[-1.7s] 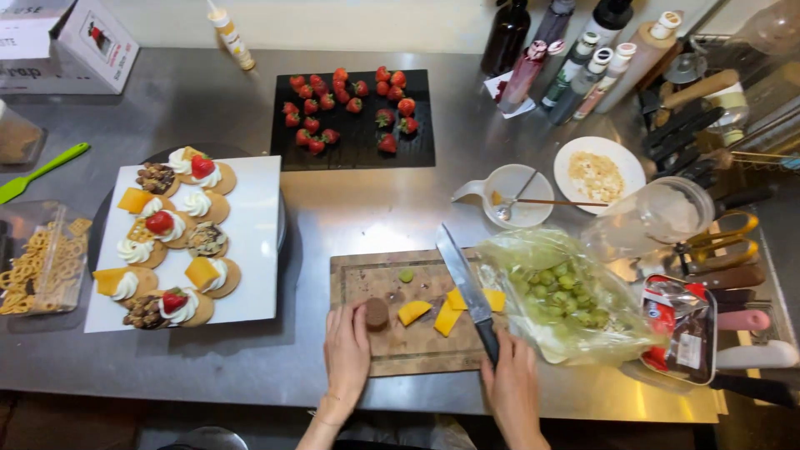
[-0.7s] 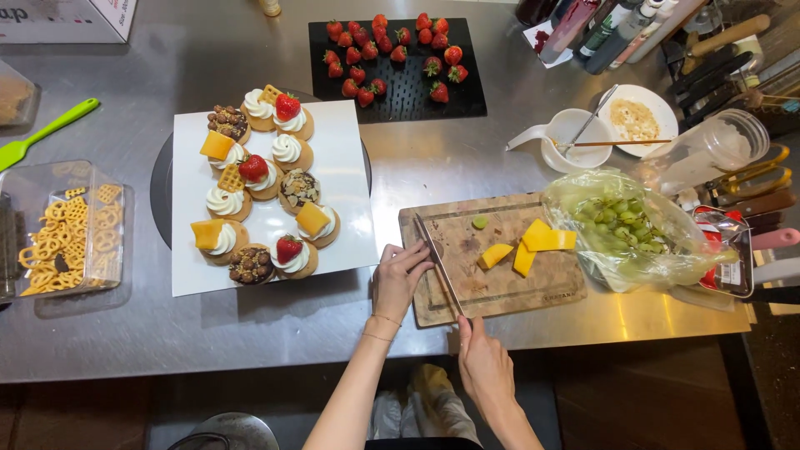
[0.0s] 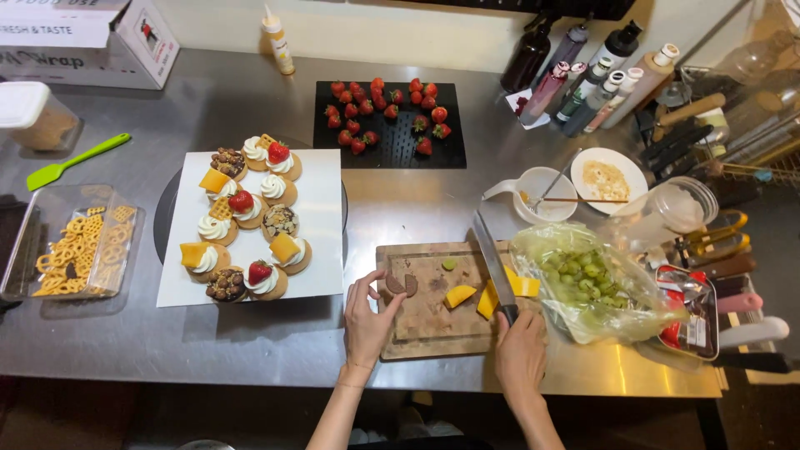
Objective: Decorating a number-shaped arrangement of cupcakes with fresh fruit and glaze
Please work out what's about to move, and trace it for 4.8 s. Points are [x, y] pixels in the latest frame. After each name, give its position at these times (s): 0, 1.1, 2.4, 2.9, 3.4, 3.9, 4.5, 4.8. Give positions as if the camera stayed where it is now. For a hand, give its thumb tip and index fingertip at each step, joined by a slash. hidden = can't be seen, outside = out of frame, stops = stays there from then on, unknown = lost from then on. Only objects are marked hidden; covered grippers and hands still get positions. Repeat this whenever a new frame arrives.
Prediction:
black-handled kitchen knife: [496, 271] [496, 296] [496, 296] [496, 296] [496, 296] [496, 296] [494, 274] [498, 289]
chocolate disc half: [394, 285] [437, 223] [261, 180] stops
green grape slice: [449, 264] [449, 264] [449, 264] [449, 264] [449, 264] [449, 264] [441, 264] [456, 248]
left hand: [405, 297]/[385, 272] [288, 398]/[314, 350] [98, 270]/[130, 256] [104, 275]/[132, 261] [114, 278]/[142, 264] [324, 424]/[346, 419] [441, 266]/[446, 260] [468, 256]/[455, 235]
right hand: [497, 316]/[510, 324] [433, 223]/[442, 222] [258, 186]/[256, 180] [264, 187]/[263, 180] [259, 186]/[258, 168] [417, 449]/[401, 443] [498, 325]/[517, 308] [587, 230]/[607, 229]

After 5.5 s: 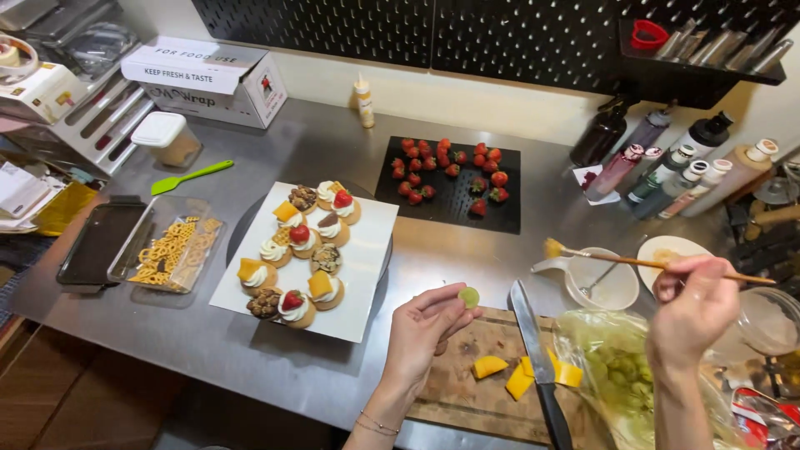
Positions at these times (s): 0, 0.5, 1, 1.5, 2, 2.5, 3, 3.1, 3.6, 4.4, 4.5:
wooden-handled glazing brush: [656, 265] [387, 229] [318, 196] [404, 225] [422, 239] [523, 250] [638, 293] [645, 291] stops
green grape slice: [469, 297] [326, 245] [282, 195] [321, 173] [325, 182] stops
left hand: [464, 304]/[465, 287] [322, 256]/[324, 236] [274, 198]/[285, 187] [321, 172]/[321, 172] [325, 181]/[327, 176] [303, 166]/[304, 146] [396, 384]/[415, 370] [456, 427]/[470, 416] [600, 361]/[614, 357] [611, 340]/[616, 341] [606, 340]/[612, 344]
right hand: [720, 262]/[673, 271] [436, 228]/[424, 246] [351, 192]/[346, 217] [452, 235]/[433, 244] [468, 253]/[450, 261] [576, 304]/[559, 294] [695, 290]/[713, 314] outside/[782, 350] [609, 382]/[614, 361] [548, 427]/[562, 397] [556, 428]/[569, 399]

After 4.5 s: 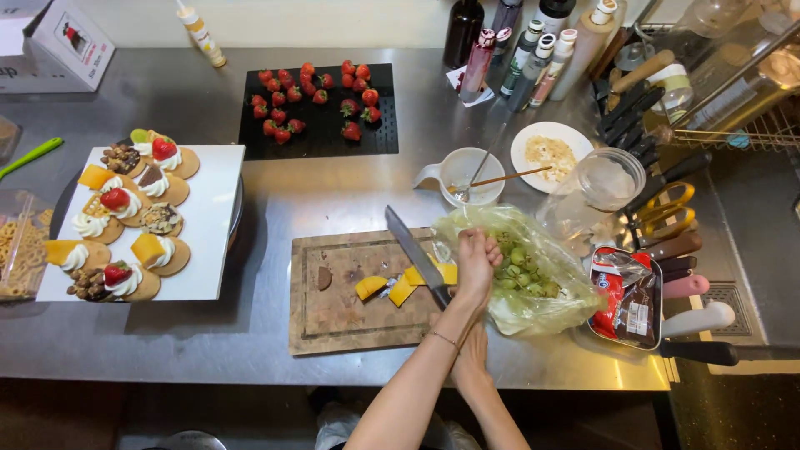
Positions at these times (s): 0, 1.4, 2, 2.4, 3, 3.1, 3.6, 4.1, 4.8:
black-handled kitchen knife: [425, 266] [390, 344] [390, 349] [384, 344] [369, 331] [362, 331] [342, 323] [371, 344] [428, 284]
green grape slice: hidden [327, 313] [323, 311] [323, 312] [323, 315] [324, 316] [321, 317] [298, 310] [315, 314]
left hand: [478, 230]/[483, 233] [331, 321]/[324, 312] [330, 322]/[320, 313] [328, 322]/[322, 313] [329, 321]/[320, 315] [327, 323]/[321, 318] [325, 325]/[320, 318] [295, 319]/[290, 309] [333, 316]/[323, 310]
right hand: [443, 322]/[452, 294] [426, 384]/[438, 391] [427, 388]/[441, 393] [422, 383]/[436, 381] [410, 369]/[422, 376] [401, 369]/[414, 372] [376, 357]/[392, 347] [409, 376]/[422, 382] [461, 271]/[465, 255]

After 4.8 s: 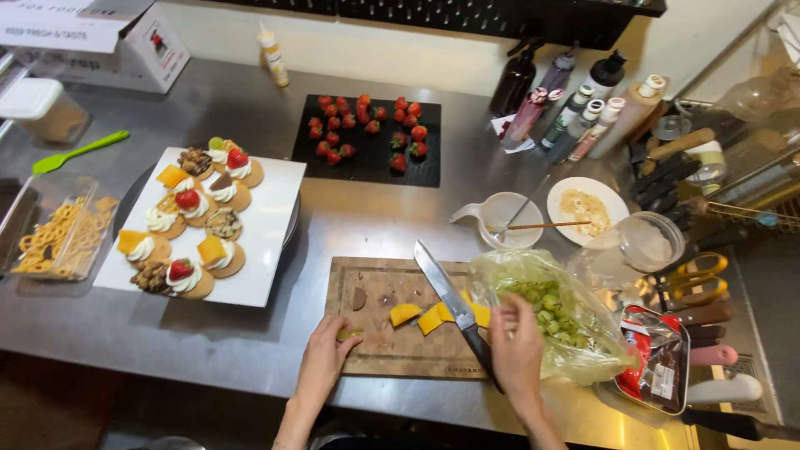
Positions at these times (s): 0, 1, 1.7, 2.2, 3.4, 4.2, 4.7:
wooden-handled glazing brush: [540, 226] [450, 244] [224, 195] [290, 174] [286, 176] [213, 120] [280, 144]
green grape slice: [345, 334] [328, 284] [124, 198] [182, 136] [170, 135] [156, 128] [221, 150]
left hand: [361, 338]/[353, 331] [315, 289]/[316, 281] [85, 199]/[106, 190] [167, 132]/[168, 133] [153, 136]/[150, 130] [132, 126]/[133, 116] [212, 153]/[212, 151]
right hand: [495, 311]/[499, 297] [507, 217]/[484, 232] [207, 184]/[225, 194] [307, 159]/[293, 168] [289, 170]/[282, 171] [199, 88]/[206, 112] [280, 126]/[279, 135]

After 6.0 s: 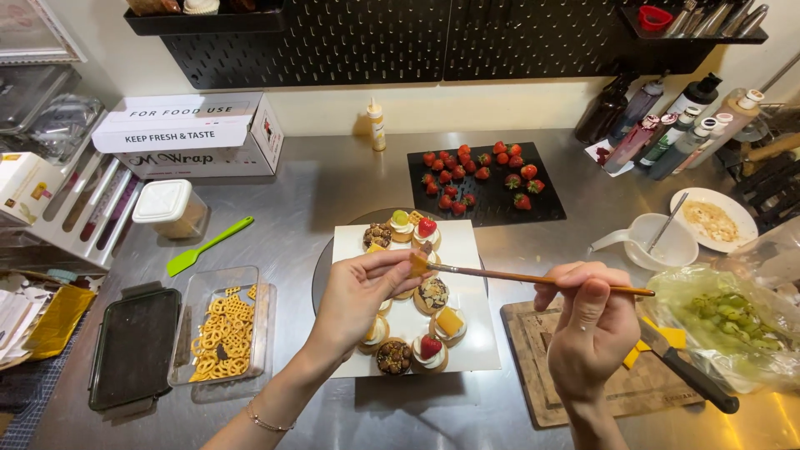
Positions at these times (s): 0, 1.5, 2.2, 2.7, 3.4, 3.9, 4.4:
wooden-handled glazing brush: [534, 279] [626, 257] [561, 254] [487, 269] [484, 274] [483, 275] [564, 273]
left hand: [409, 265]/[419, 253] [426, 257]/[424, 255] [406, 234]/[401, 226] [402, 249]/[398, 247] [405, 244]/[400, 240] [403, 245]/[398, 241] [376, 251]/[376, 240]
right hand: [601, 281]/[569, 286] [690, 261]/[653, 263] [612, 255]/[586, 256] [527, 276]/[507, 278] [524, 285]/[509, 283] [519, 284]/[503, 282] [607, 293]/[582, 284]

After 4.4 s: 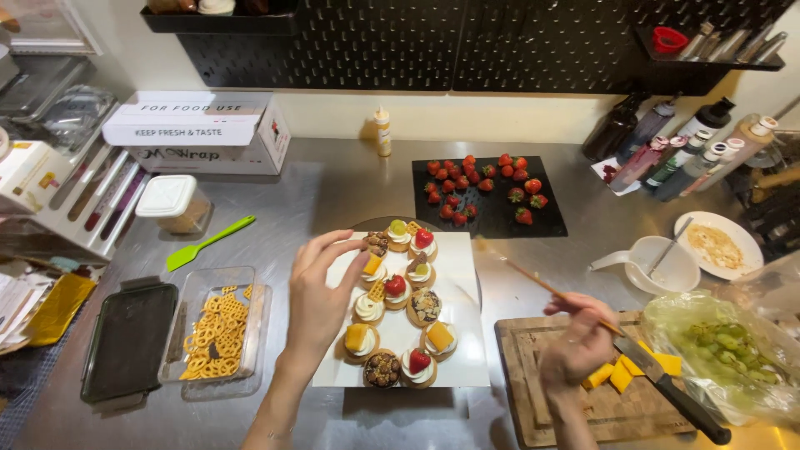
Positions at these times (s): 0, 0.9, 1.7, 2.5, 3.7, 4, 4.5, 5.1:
black-handled kitchen knife: [650, 368] [650, 368] [650, 368] [650, 368] [644, 419] [636, 424] [610, 391] [624, 418]
wooden-handled glazing brush: [552, 290] [718, 280] stops
green grape: hidden hidden [699, 322] [660, 377] [593, 367] [597, 364] [594, 368] [588, 365]
left hand: [365, 257]/[365, 246] [749, 427]/[741, 429] [722, 331]/[694, 315] [657, 380]/[663, 372] [597, 374]/[596, 356] [597, 376]/[595, 358] [595, 376]/[594, 360] [587, 377]/[586, 360]
right hand: [595, 314]/[571, 303] outside [721, 326]/[705, 319] [741, 402]/[733, 383] outside outside [625, 438]/outside outside

